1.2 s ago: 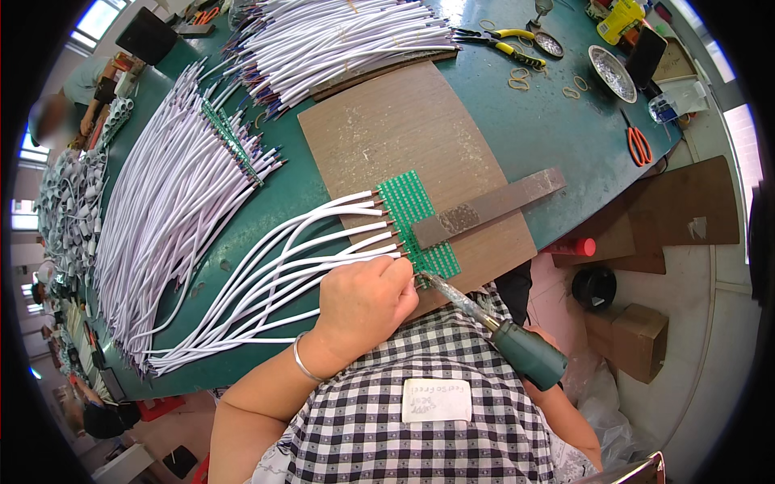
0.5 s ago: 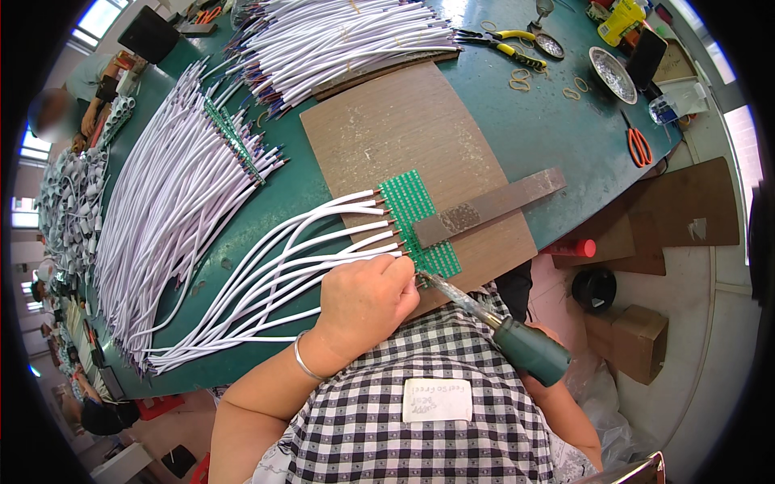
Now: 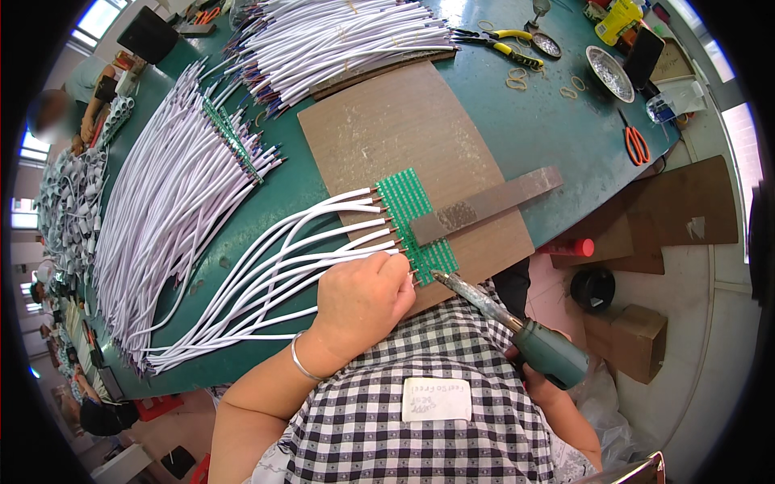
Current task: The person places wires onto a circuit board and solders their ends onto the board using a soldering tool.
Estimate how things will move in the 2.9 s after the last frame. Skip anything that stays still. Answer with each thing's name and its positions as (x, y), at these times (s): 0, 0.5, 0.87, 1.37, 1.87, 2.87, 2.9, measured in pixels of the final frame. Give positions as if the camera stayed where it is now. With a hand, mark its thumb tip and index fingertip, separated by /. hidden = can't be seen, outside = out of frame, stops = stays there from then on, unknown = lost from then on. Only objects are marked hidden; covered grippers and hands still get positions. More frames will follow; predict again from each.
green soldering gun: (535, 344) (532, 341) (523, 341) (519, 342) (519, 342) (592, 114) (592, 112)
left hand: (403, 281)/(394, 282) (392, 308)/(403, 293) (390, 308)/(408, 290) (394, 306)/(410, 286) (395, 305)/(410, 285) outside/(440, 415) outside/(436, 449)
right hand: (519, 363)/(518, 334) (516, 359)/(516, 338) (507, 363)/(511, 341) (505, 359)/(511, 337) (510, 360)/(516, 336) (608, 107)/(590, 103) (607, 106)/(589, 102)

